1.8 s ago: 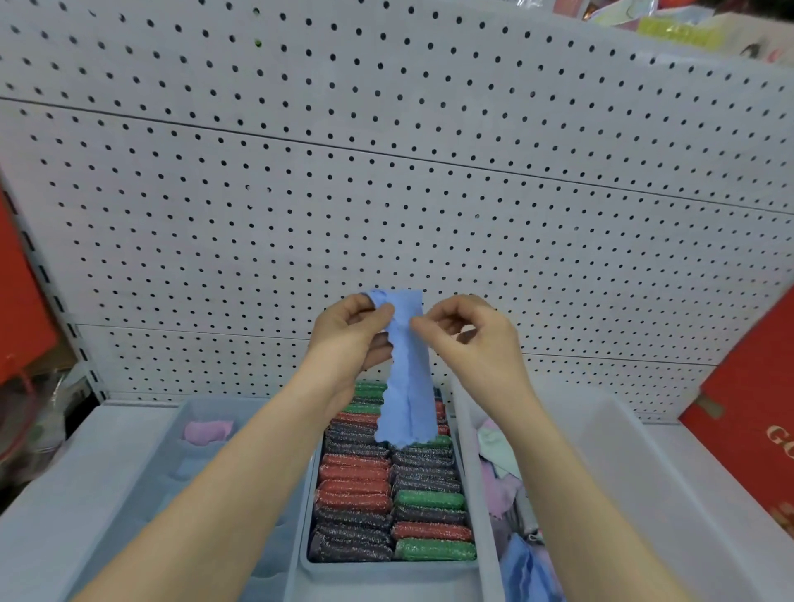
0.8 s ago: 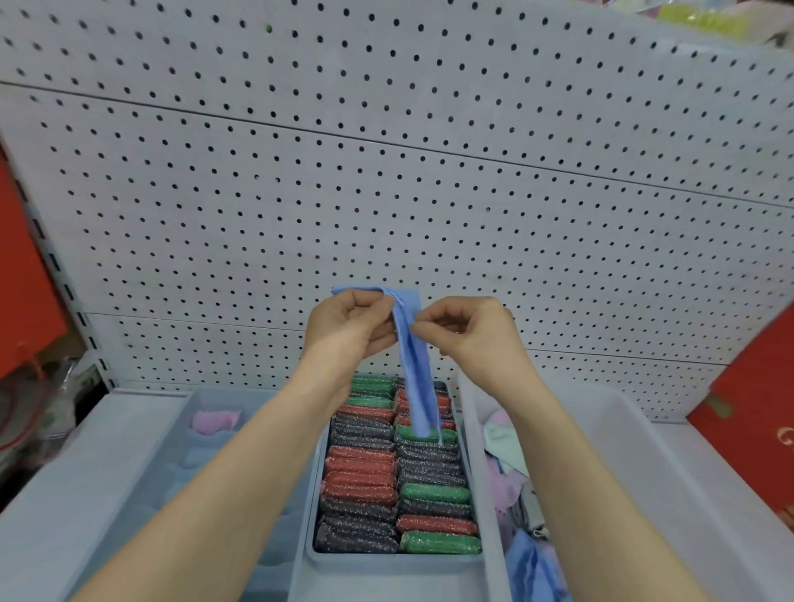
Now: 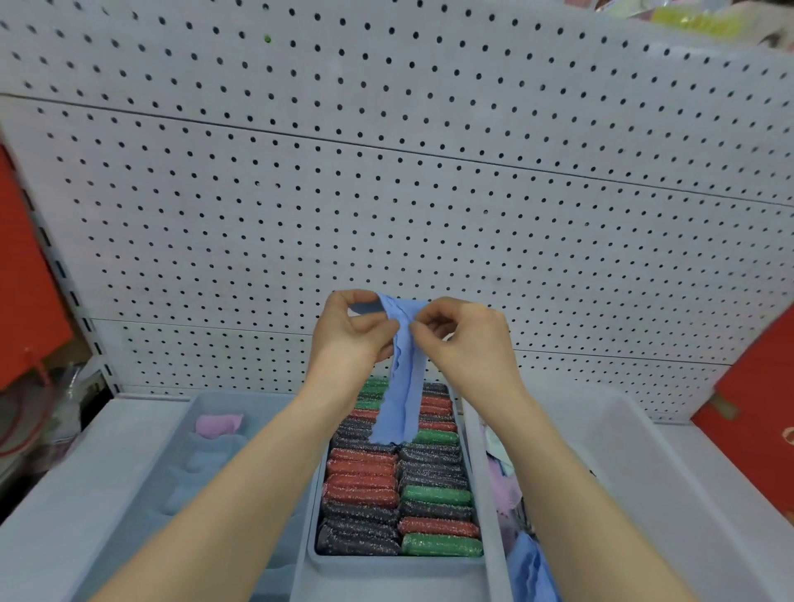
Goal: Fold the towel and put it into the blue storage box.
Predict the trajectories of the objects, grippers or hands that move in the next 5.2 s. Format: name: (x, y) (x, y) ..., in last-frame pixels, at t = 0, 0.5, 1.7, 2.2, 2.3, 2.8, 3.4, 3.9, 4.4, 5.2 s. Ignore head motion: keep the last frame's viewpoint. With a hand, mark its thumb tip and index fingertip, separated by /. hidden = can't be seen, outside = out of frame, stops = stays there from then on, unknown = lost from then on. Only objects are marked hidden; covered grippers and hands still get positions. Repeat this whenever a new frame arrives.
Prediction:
blue scalloped towel: (403, 370) (394, 386) (432, 366) (425, 364) (424, 365) (425, 372) (407, 340) (403, 350) (411, 346) (393, 354)
left hand: (393, 326)/(377, 300) (401, 326)/(399, 297) (412, 339)/(409, 331) (389, 330)/(416, 326) (385, 328)/(416, 324) (398, 329)/(409, 315) (392, 327)/(396, 314) (384, 334)/(387, 324) (406, 363)/(369, 318) (383, 351)/(382, 347)
right hand: (418, 328)/(416, 332) (415, 323)/(403, 327) (438, 319)/(419, 297) (444, 331)/(441, 342) (446, 328)/(439, 340) (445, 320)/(427, 311) (456, 297)/(453, 299) (421, 334)/(429, 317) (423, 333)/(433, 331) (407, 351)/(410, 343)

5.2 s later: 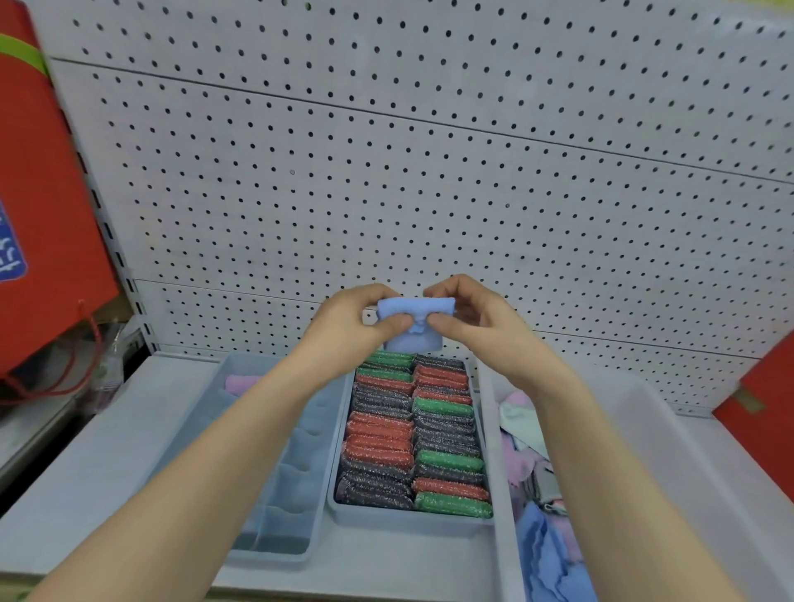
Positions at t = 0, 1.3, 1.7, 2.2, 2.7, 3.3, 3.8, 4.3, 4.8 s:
blue scalloped towel: (416, 319) (309, 361) (276, 383) (275, 383) (286, 389) stops
mint green scalloped towel: (526, 427) (526, 427) (526, 427) (526, 427) (526, 427) (526, 427) (561, 412) (616, 398) (481, 409)
left hand: (406, 316)/(406, 313) (214, 410)/(222, 382) (217, 390)/(210, 365) (213, 391)/(215, 367) (215, 394)/(219, 363) (509, 448)/(513, 437) (515, 442)/(517, 427) (569, 383)/(547, 345) (483, 342)/(475, 345)
right hand: (429, 317)/(433, 309) (311, 370)/(313, 366) (305, 410)/(297, 395) (289, 385)/(291, 379) (329, 374)/(328, 364) (578, 450)/(567, 435) (559, 385)/(560, 401) (576, 323)/(572, 335) (501, 386)/(495, 324)

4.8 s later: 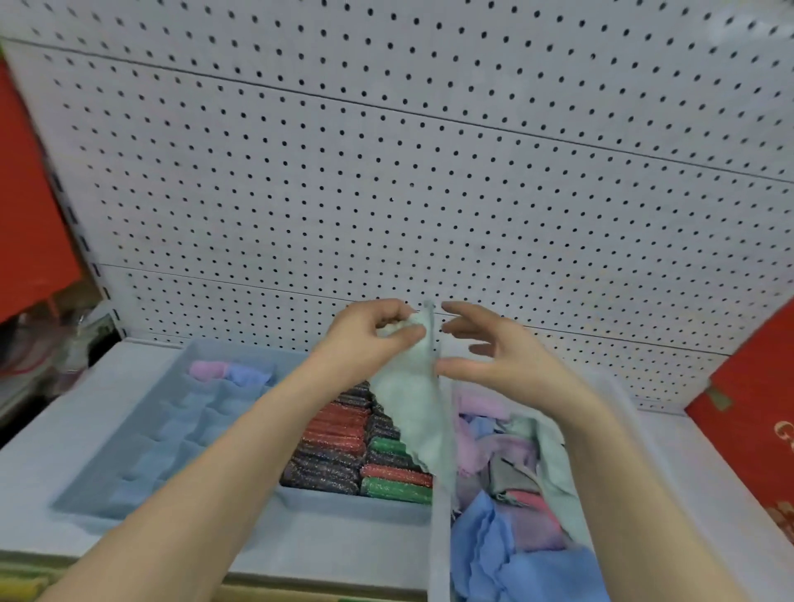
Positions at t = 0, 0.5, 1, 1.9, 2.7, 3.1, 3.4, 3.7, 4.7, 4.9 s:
mint green scalloped towel: (413, 391) (440, 346) (394, 301) (389, 324) (398, 318) (402, 309) (382, 317) (406, 337) (389, 315) (399, 307)
left hand: (422, 327)/(416, 330) (399, 290)/(394, 277) (420, 180)/(395, 209) (372, 224)/(366, 238) (405, 207)/(404, 229) (408, 252)/(375, 210) (392, 245)/(386, 247) (395, 300)/(391, 294) (355, 259)/(368, 239) (388, 309)/(385, 300)
right hand: (434, 369)/(438, 309) (455, 271)/(458, 274) (429, 195)/(425, 212) (441, 246)/(443, 247) (418, 209)/(416, 223) (424, 235)/(421, 220) (391, 301)/(391, 278) (405, 307)/(402, 298) (400, 284)/(409, 244) (410, 273)/(430, 236)

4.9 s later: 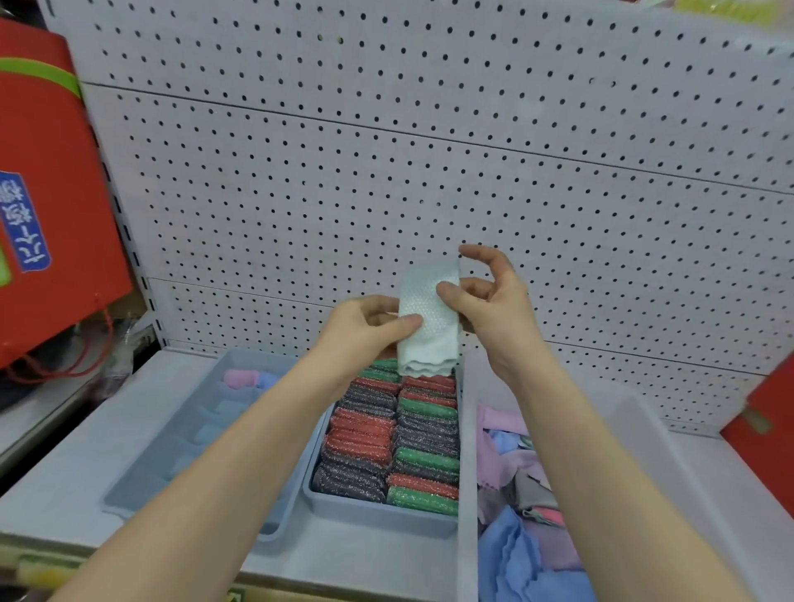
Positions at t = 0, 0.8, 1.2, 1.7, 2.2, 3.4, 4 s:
mint green scalloped towel: (428, 319) (417, 323) (417, 341) (410, 339) (388, 339) (300, 375) (297, 381)
left hand: (418, 320)/(414, 313) (420, 309)/(414, 311) (399, 308)/(400, 296) (379, 310)/(395, 319) (370, 335)/(376, 321) (268, 390)/(276, 384) (264, 389)/(273, 386)
right hand: (439, 287)/(457, 253) (427, 301)/(426, 311) (427, 311)/(414, 295) (411, 317)/(404, 311) (414, 336)/(383, 315) (335, 409)/(320, 386) (319, 387)/(322, 384)

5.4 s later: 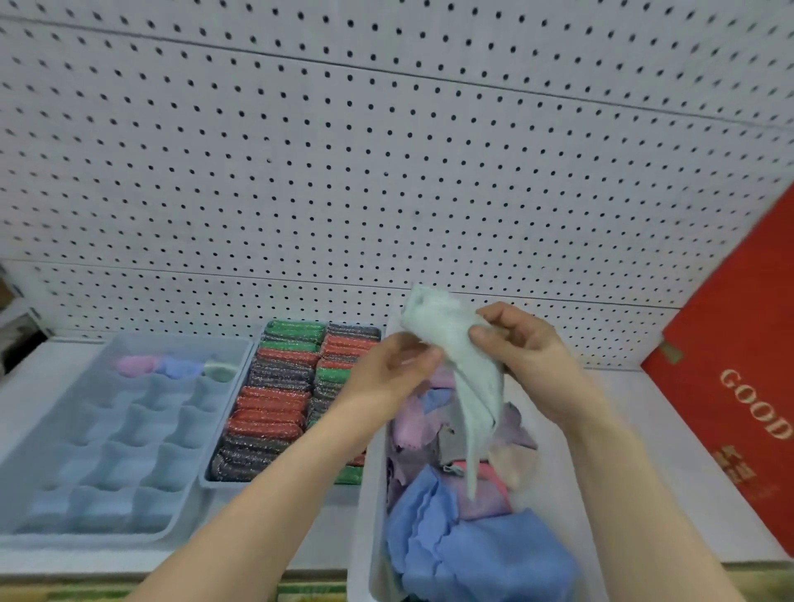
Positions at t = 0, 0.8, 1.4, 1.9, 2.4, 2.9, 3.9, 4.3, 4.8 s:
mint green scalloped towel: (465, 366) (401, 382) (374, 338) (338, 314) (334, 300) (316, 304) (318, 318) (298, 326) (357, 283)
left hand: (443, 350)/(431, 343) (376, 344)/(374, 338) (324, 269)/(320, 273) (288, 238)/(290, 246) (330, 198)/(324, 211) (356, 232)/(375, 204) (316, 215)/(316, 216) (341, 268)/(339, 256) (287, 324)/(294, 317)
right hand: (473, 332)/(469, 331) (446, 291)/(442, 288) (428, 241)/(440, 244) (478, 213)/(489, 214) (418, 203)/(430, 215) (381, 202)/(382, 218) (398, 228)/(406, 199) (368, 201)/(382, 215) (410, 190)/(416, 199)

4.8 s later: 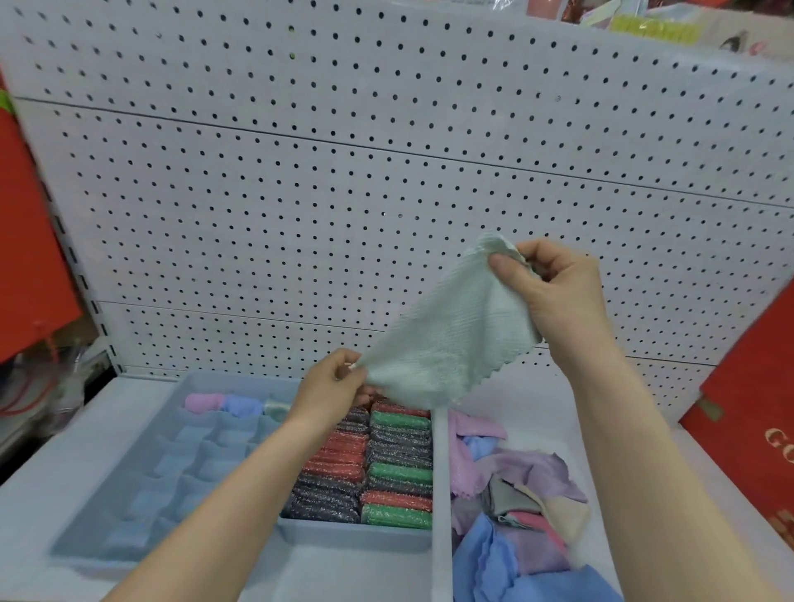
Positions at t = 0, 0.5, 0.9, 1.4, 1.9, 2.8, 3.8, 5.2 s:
mint green scalloped towel: (453, 335) (449, 349) (457, 352) (412, 354) (441, 345) (440, 344) (392, 322) (435, 359)
left hand: (362, 368)/(368, 363) (351, 364)/(359, 372) (468, 331)/(460, 301) (421, 292)/(438, 297) (418, 278)/(404, 282) (431, 295)/(426, 286) (389, 258)/(401, 252) (408, 312)/(410, 314)
right hand: (494, 260)/(498, 266) (506, 281)/(511, 290) (471, 286)/(475, 272) (473, 287)/(485, 250) (457, 275)/(469, 285) (440, 277)/(432, 266) (405, 341)/(419, 341) (451, 313)/(433, 309)

